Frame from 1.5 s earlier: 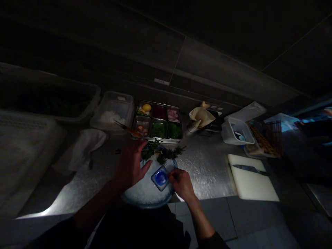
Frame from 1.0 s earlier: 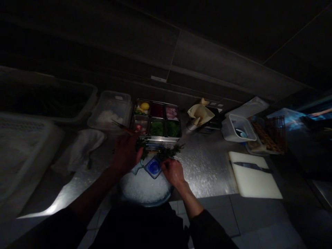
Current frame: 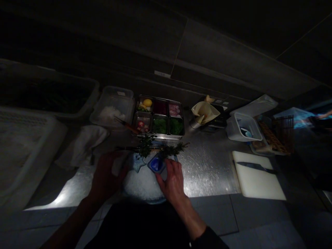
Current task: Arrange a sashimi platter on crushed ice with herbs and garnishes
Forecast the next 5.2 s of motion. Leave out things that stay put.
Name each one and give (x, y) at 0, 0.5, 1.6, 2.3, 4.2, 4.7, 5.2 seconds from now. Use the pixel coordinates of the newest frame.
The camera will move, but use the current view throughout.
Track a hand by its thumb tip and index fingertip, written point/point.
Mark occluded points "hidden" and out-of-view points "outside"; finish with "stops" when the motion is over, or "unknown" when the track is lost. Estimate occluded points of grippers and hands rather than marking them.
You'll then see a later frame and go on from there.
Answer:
clump of shredded white daikon: hidden hidden hidden hidden hidden (102, 106) (86, 74)
left hand: (129, 163)/(124, 152) (139, 171)/(132, 155) (139, 172)/(130, 157) (140, 174)/(130, 157) unknown
right hand: (159, 172)/(165, 159) (158, 173)/(164, 156) (146, 167)/(144, 165) (144, 165)/(144, 165) (101, 99)/(107, 102) (103, 103)/(103, 103) (89, 71)/(92, 69)

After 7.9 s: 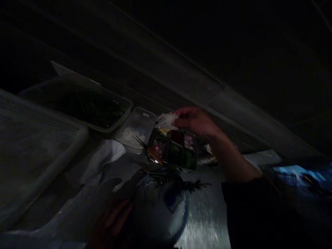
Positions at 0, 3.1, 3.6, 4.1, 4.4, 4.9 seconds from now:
clump of shredded white daikon: (167, 122) (173, 199) stops
red carved radish flower: hidden (165, 144) (172, 164) (183, 195) (172, 189) (170, 188)
right hand: (172, 124)/(171, 120) (166, 144)/(165, 142) unknown

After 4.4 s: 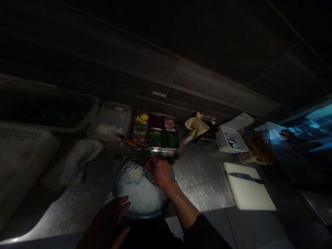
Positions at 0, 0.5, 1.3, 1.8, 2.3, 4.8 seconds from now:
left hand: (124, 225)/(128, 206) (121, 225)/(126, 205) (147, 193)/(151, 176) (137, 201)/(141, 185) (134, 196)/(138, 183) unknown
right hand: (151, 164)/(150, 165) (151, 163)/(150, 165) (156, 184)/(163, 167) (152, 169)/(150, 166) (160, 173)/(158, 168) unknown

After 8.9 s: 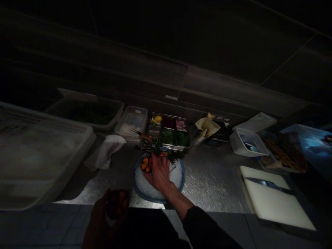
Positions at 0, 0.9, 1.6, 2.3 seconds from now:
opened sea urchin with orange roe: (147, 165) (141, 167) stops
opened sea urchin with orange roe: (117, 203) (167, 167) (166, 168) (161, 165)
left hand: (123, 210)/(109, 191) (172, 170)/(172, 152) (162, 188)/(168, 180) (164, 197)/(169, 186)
right hand: (145, 173)/(153, 154) (185, 178)/(192, 167) (168, 174)/(176, 159) (170, 177)/(180, 160)

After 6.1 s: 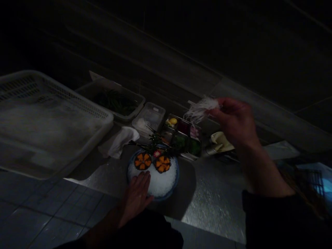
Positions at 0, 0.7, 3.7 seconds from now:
clump of shredded white daikon: (201, 109) (156, 184) hidden
left hand: (151, 194)/(152, 177) (142, 211)/(149, 195) unknown
right hand: (208, 114)/(205, 116) (153, 186)/(158, 175) (211, 141)/(210, 144)

